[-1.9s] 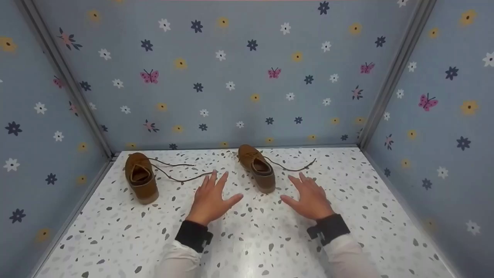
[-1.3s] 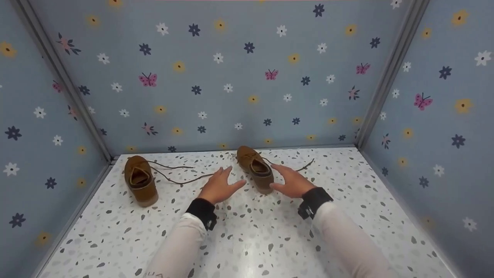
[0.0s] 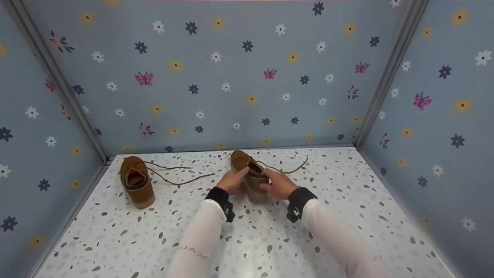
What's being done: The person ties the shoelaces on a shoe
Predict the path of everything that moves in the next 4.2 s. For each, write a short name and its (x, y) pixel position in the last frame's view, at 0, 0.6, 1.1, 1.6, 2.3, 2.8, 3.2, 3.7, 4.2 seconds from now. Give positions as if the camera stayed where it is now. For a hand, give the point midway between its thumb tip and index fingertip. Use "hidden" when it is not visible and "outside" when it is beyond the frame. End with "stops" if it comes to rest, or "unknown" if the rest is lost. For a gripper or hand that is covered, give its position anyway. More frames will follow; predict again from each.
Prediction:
brown suede shoe: (250, 176) (249, 182) (250, 191) (259, 202) (263, 213) (264, 217) stops
brown shoelace: (274, 168) (274, 168) (274, 168) (277, 188) (282, 204) (282, 208) (282, 211) (280, 208) (278, 207)
left hand: (237, 168) (238, 175) (240, 184) (248, 197) (254, 207) (255, 214) (247, 200) (255, 195) (253, 193)
right hand: (255, 180) (253, 192) (259, 183) (270, 188) (283, 203) (286, 208) (285, 207) (295, 200) (298, 203)

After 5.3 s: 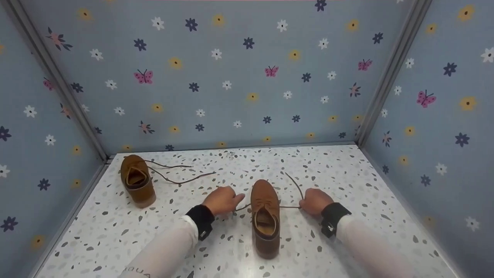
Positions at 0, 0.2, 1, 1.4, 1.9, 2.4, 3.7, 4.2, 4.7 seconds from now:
brown shoelace: (269, 205) (269, 205) (267, 205) (267, 205) (267, 205) (269, 200) (278, 185) (275, 186) (274, 189)
left hand: (232, 199) (236, 207) (231, 197) (231, 181) (241, 182) (246, 180) (269, 182) (271, 186) (265, 184)
right hand: (299, 201) (299, 201) (299, 201) (296, 191) (293, 189) (294, 179) (281, 151) (270, 151) (277, 169)

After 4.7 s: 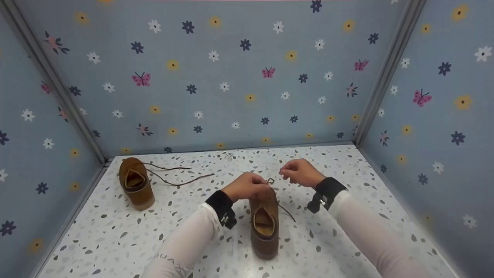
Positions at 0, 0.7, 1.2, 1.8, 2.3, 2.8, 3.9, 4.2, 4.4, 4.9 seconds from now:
right hand: (275, 169) (269, 197) (268, 196) (284, 191) (298, 192) (296, 185) (269, 200) (262, 205) (261, 206) (272, 201)

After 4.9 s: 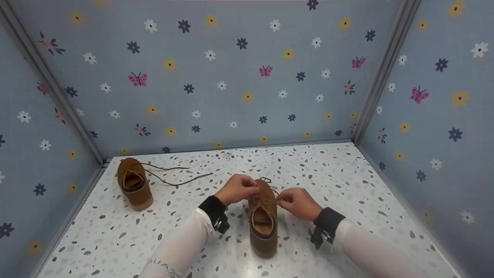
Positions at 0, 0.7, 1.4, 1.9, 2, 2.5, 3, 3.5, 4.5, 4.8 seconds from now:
left hand: (253, 186) (255, 186) (255, 185) (254, 185) (254, 185) (252, 183) (250, 175) (245, 167) (243, 170) (244, 173)
right hand: (270, 200) (265, 188) (276, 180) (298, 159) (300, 158) (289, 159) (274, 174) (274, 171) (273, 165) (276, 167)

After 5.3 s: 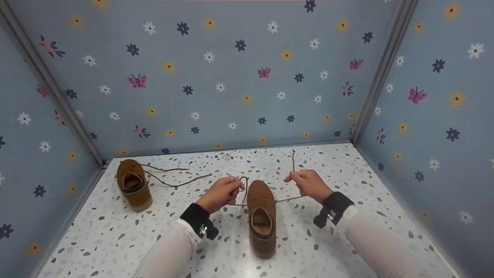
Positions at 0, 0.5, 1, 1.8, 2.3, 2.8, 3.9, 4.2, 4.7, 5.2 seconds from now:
brown shoelace: (263, 202) (263, 206) (263, 206) (263, 204) (264, 201) (263, 201) (262, 200) (261, 199) (260, 196) (250, 197)
left hand: (237, 182) (233, 191) (231, 182) (232, 168) (256, 175) (247, 186) (242, 189) (238, 195) (234, 198) (234, 198)
right hand: (282, 174) (287, 180) (285, 181) (285, 177) (284, 177) (285, 177) (281, 171) (272, 164) (255, 160) (237, 168)

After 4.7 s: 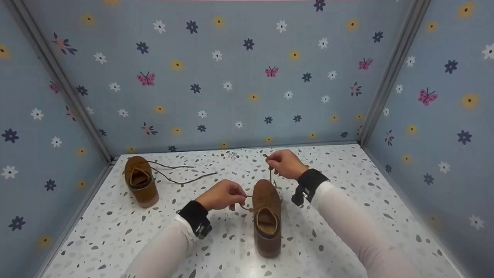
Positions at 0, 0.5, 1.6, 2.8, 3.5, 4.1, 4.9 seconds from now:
brown shoelace: (266, 195) (256, 196) (254, 200) (246, 201) (250, 201) (250, 202) (247, 203)
left hand: (240, 196) (240, 197) (236, 198) (216, 204) (237, 197) (240, 199) (240, 194)
right hand: (261, 159) (243, 167) (266, 182) (261, 189) (259, 187) (260, 185) (247, 212)

